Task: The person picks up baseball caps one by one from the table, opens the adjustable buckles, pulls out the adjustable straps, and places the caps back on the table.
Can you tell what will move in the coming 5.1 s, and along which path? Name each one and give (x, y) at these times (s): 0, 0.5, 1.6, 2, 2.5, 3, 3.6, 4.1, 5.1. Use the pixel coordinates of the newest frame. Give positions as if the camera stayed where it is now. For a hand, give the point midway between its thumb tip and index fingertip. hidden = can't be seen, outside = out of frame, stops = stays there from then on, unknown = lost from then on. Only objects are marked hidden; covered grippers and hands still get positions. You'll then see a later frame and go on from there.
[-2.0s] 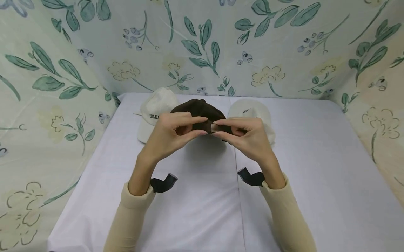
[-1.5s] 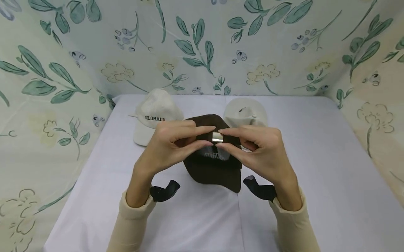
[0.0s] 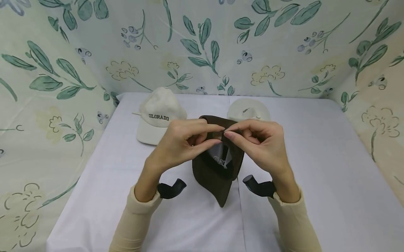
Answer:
dark brown baseball cap: (218, 158) (215, 155) (210, 151) (207, 145) (209, 139) (211, 148) (209, 150) (211, 154) (199, 140)
left hand: (224, 139) (229, 139) (215, 129) (214, 127) (217, 122) (212, 119) (207, 121) (210, 126) (208, 125)
right hand: (232, 134) (232, 133) (221, 131) (220, 128) (224, 128) (224, 130) (225, 131) (226, 128) (221, 129)

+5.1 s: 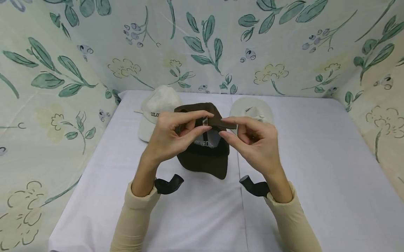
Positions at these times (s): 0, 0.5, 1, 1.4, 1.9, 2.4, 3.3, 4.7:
dark brown baseball cap: (203, 140) (203, 139) (208, 143) (213, 148) (216, 146) (211, 145) (209, 148) (212, 152)
right hand: (225, 129) (223, 132) (229, 126) (230, 126) (234, 123) (234, 122) (228, 126) (226, 131)

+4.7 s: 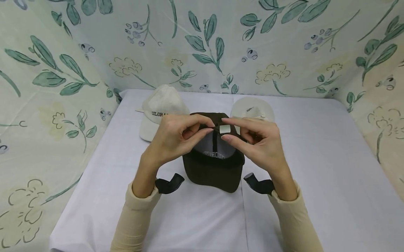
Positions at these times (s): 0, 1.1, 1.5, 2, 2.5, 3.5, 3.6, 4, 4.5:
left hand: (214, 130) (214, 135) (216, 134) (215, 133) (210, 130) (214, 141) (212, 143) (215, 140) (222, 128)
right hand: (228, 130) (224, 141) (224, 138) (224, 136) (221, 137) (227, 141) (226, 143) (227, 142) (233, 133)

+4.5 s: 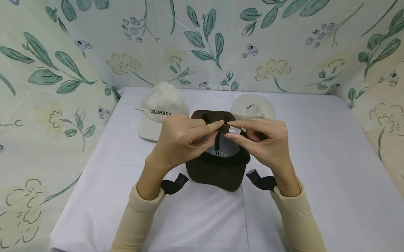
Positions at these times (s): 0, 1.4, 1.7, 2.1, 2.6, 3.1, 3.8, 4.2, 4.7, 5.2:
dark brown baseball cap: (218, 150) (218, 149) (226, 149) (219, 148) (220, 148) (217, 147) (221, 149) (211, 148) (215, 148) (224, 154)
left hand: (221, 127) (222, 124) (206, 117) (227, 125) (219, 122) (222, 126) (211, 130) (204, 122) (209, 127) (223, 128)
right hand: (233, 132) (235, 126) (248, 122) (233, 125) (230, 126) (228, 131) (228, 133) (222, 133) (225, 129) (227, 127)

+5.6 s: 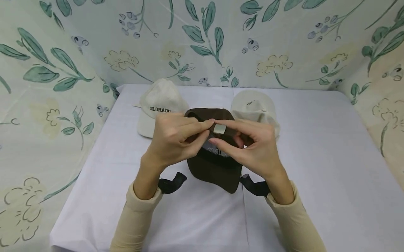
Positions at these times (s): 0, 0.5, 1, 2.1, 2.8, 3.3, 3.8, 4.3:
dark brown baseball cap: (215, 148) (213, 147) (212, 148) (217, 151) (215, 158) stops
left hand: (212, 126) (207, 121) (205, 115) (209, 124) (186, 117) (197, 121) (203, 123) (202, 122)
right hand: (218, 133) (221, 131) (228, 137) (217, 135) (238, 131) (230, 129) (227, 129) (228, 126)

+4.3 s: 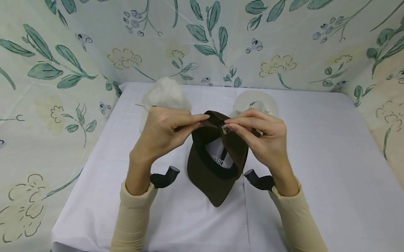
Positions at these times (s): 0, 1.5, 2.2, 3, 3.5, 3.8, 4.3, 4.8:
dark brown baseball cap: (218, 156) (193, 160) (199, 167) (210, 150) (207, 134) (212, 134) (247, 139) (211, 131)
left hand: (207, 122) (198, 112) (221, 132) (213, 128) (209, 116) (203, 111) (206, 135) (202, 113)
right hand: (232, 126) (189, 160) (205, 139) (245, 116) (223, 131) (230, 132) (276, 116) (256, 102)

